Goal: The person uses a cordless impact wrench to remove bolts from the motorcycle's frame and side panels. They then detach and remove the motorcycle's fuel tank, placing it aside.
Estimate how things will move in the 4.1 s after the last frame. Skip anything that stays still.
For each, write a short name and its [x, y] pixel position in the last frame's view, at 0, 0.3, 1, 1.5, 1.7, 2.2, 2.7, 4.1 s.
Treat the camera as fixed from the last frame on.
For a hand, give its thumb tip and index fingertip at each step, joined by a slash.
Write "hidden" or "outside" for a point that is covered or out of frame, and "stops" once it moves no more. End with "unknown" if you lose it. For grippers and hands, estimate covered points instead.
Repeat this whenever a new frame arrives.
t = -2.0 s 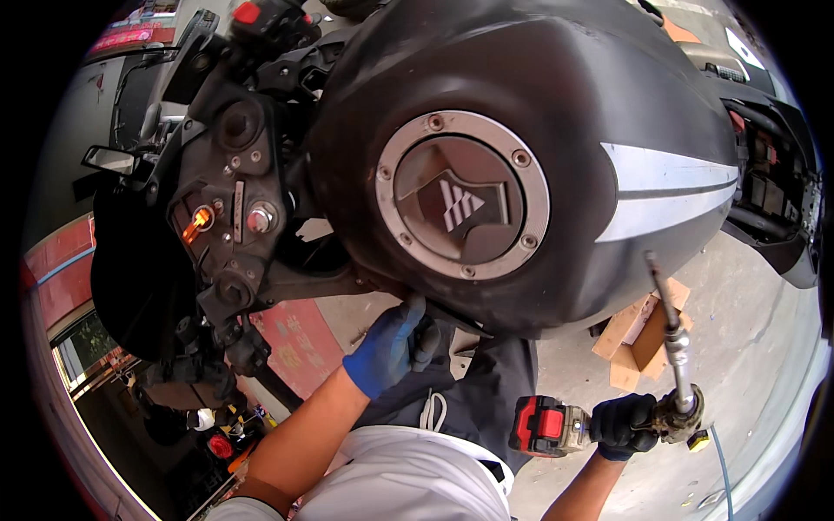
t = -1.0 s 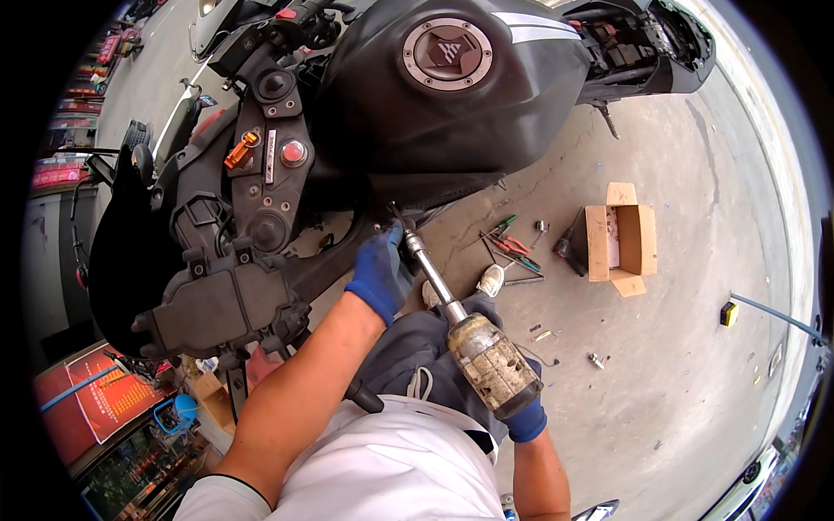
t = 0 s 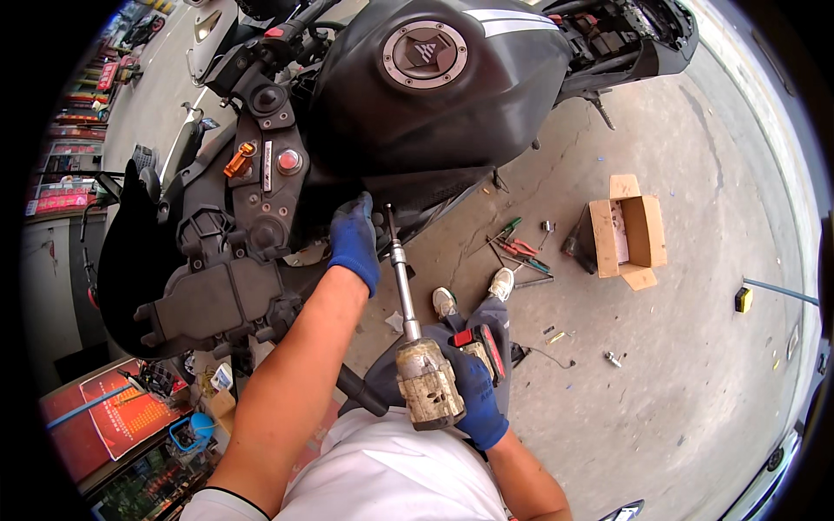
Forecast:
cordless impact wrench: [426, 380] [427, 381] [436, 386] [458, 378] [476, 378] [464, 376] [471, 372] [495, 357]
left hand: [364, 194]/[370, 203] [381, 175]/[377, 192] [369, 178]/[364, 199] [359, 184]/[367, 204] [369, 186]/[365, 209] [374, 197]/[365, 206] [402, 204]/[359, 196] [326, 244]/[336, 251]
right hand: [429, 386]/[438, 353] [432, 391]/[439, 356] [437, 397]/[440, 355] [456, 388]/[458, 341] [470, 388]/[470, 347] [458, 386]/[459, 340] [469, 386]/[470, 338] [509, 355]/[485, 326]

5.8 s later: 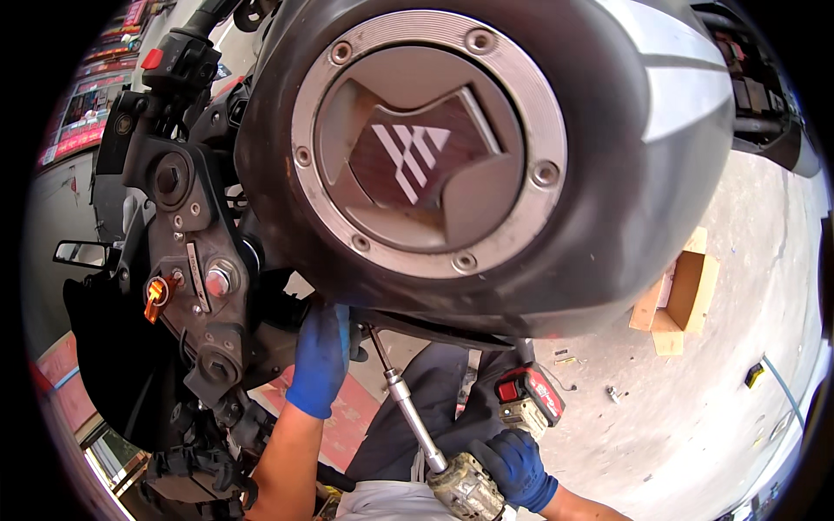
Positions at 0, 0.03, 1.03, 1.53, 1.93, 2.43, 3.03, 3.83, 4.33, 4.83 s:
cordless impact wrench: [467, 487] [463, 488] [414, 476] [399, 481] [391, 474] [380, 483] [376, 473] [393, 478] [366, 473] [376, 478]
black triangular side panel: [424, 330] [420, 329] [433, 267] [436, 273] [434, 269] [434, 265] [439, 287] [434, 327] [416, 323] [385, 276]
left hand: [333, 299]/[352, 306] [332, 296]/[351, 302] [369, 256]/[442, 294] [377, 265]/[441, 299] [360, 263]/[438, 300] [373, 258]/[425, 310] [418, 312]/[368, 278] [486, 289]/[486, 282] [472, 297]/[475, 288] [418, 276]/[426, 268]
right hand: [484, 469]/[473, 446] [482, 470]/[471, 446] [427, 473]/[447, 454] [417, 475]/[430, 455] [413, 467]/[426, 448] [404, 475]/[418, 464] [400, 468]/[411, 450] [415, 473]/[433, 453] [391, 465]/[404, 444] [383, 478]/[408, 461]

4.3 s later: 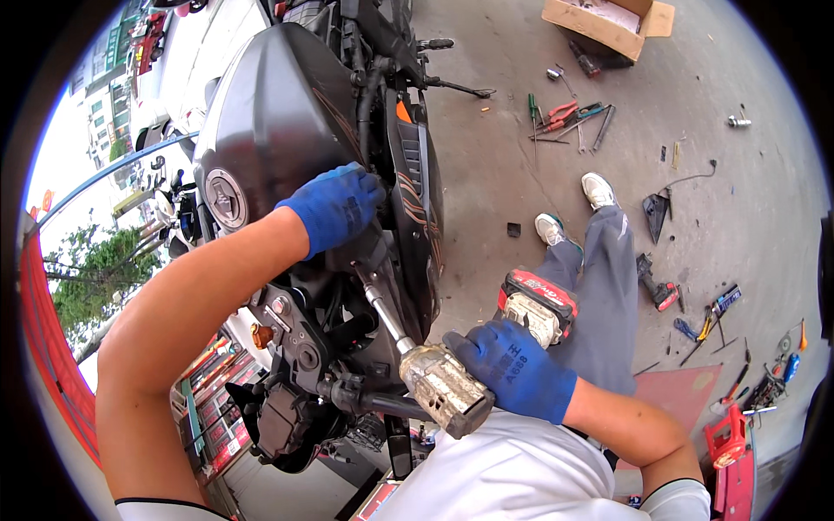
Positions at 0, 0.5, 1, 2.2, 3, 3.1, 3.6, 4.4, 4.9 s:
cordless impact wrench: [442, 386] [438, 373] [454, 383] [444, 387] [442, 367] [441, 368] [486, 334] [614, 270] [586, 203]
black triangular side panel: [360, 245] [353, 247] [355, 249] [354, 248] [356, 253] [355, 255] [346, 251] [358, 221] [312, 242]
left hand: [360, 205]/[364, 200] [364, 230]/[372, 223] [351, 229]/[361, 217] [339, 237]/[364, 216] [341, 251]/[365, 215] [341, 253]/[363, 215] [357, 238]/[365, 222] [358, 234]/[365, 225] [314, 255]/[334, 236]
right hand: [476, 370]/[456, 336] [459, 382]/[451, 343] [468, 384]/[458, 339] [462, 390]/[461, 350] [462, 381]/[456, 335] [461, 382]/[456, 334] [490, 365]/[477, 322] [596, 300]/[586, 262] [605, 198]/[596, 176]

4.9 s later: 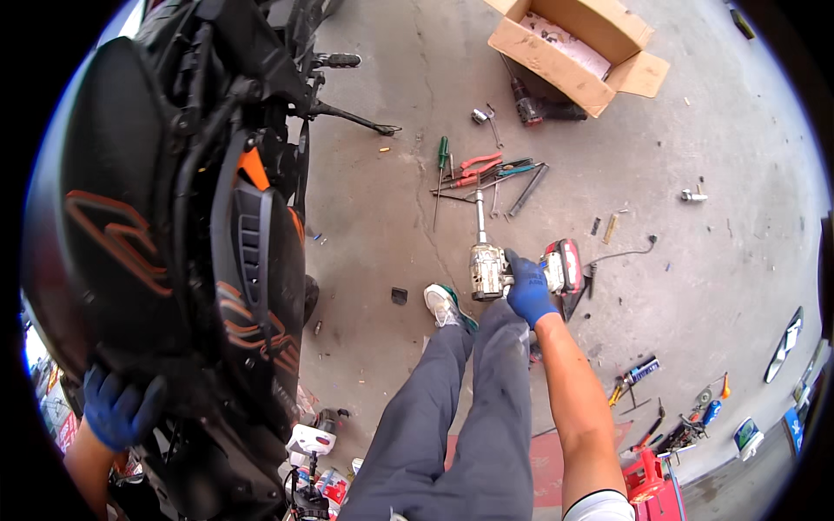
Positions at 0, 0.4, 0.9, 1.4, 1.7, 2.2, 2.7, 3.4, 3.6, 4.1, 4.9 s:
cordless impact wrench: [493, 271] [519, 258] [510, 253] stops
black triangular side panel: [137, 384] [144, 387] [181, 372] [215, 358] [219, 375] [232, 384] [240, 353] [218, 332] [218, 330] [210, 332] [221, 320]
left hand: [144, 396]/[156, 380] [156, 396]/[168, 390] [126, 465]/[129, 439] [235, 394]/[263, 384] [237, 357]/[252, 331] [244, 348]/[239, 319] [260, 369]/[290, 354] [242, 367]/[267, 363] [243, 364]/[266, 366] [241, 352]/[255, 358] [247, 329]/[255, 333]
right hand: [518, 278]/[510, 250] [497, 262]/[495, 243] [170, 327]/[210, 270] [179, 310]/[201, 295] [188, 428]/[171, 403] [282, 464]/[236, 461] [206, 370]/[201, 346] [195, 316]/[199, 273] [201, 315]/[213, 294] [162, 305]/[188, 288] [157, 287]/[183, 273]

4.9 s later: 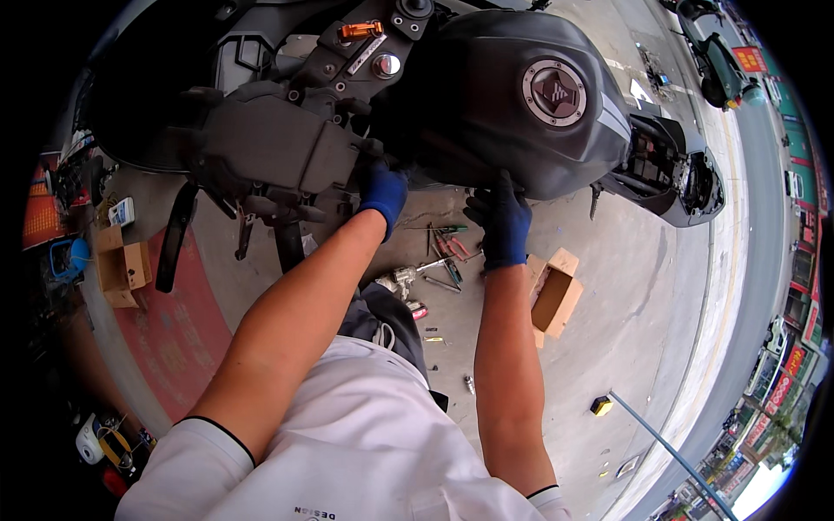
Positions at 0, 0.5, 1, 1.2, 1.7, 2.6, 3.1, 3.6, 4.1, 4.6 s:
left hand: [413, 165]/[406, 167] [409, 182]/[417, 182] [415, 172]/[415, 177] [413, 164]/[409, 169] [408, 166]/[401, 163] [414, 156]/[406, 157] [412, 159]/[405, 156] [410, 163]/[404, 159] stops
right hand: [505, 177]/[497, 182] [501, 165]/[490, 174] [501, 164]/[488, 174] [501, 167]/[493, 173] [500, 172]/[493, 176] [510, 177]/[507, 189] [512, 180]/[510, 189] [490, 167]/[493, 181] stops

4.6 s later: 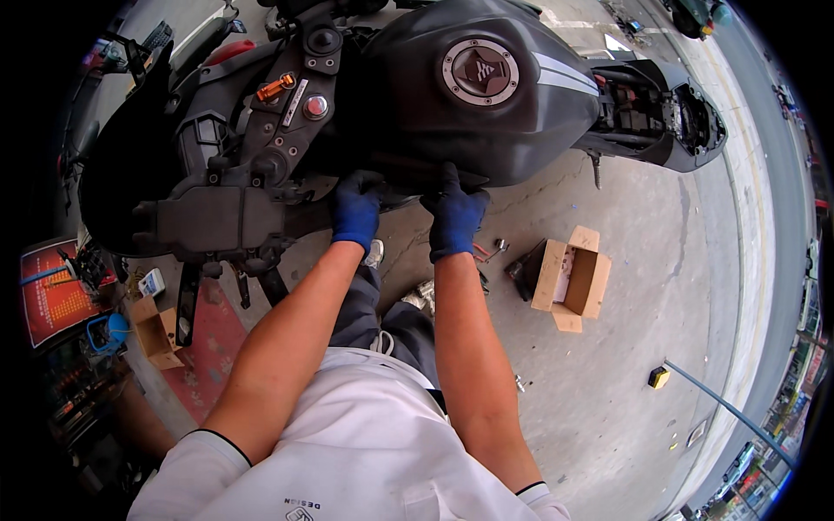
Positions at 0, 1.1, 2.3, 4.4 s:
cordless impact wrench: [422, 297] [422, 297] [400, 371] [353, 329]
black triangular side panel: [408, 173] [390, 181] [390, 164] [405, 160]
left hand: [382, 188]/[380, 179] [356, 179]/[347, 178] [358, 170]/[357, 174] [368, 162]/[377, 165]
right hand: [450, 165]/[464, 178] [447, 205]/[447, 210] [404, 376]/[419, 350] [350, 351]/[368, 315]

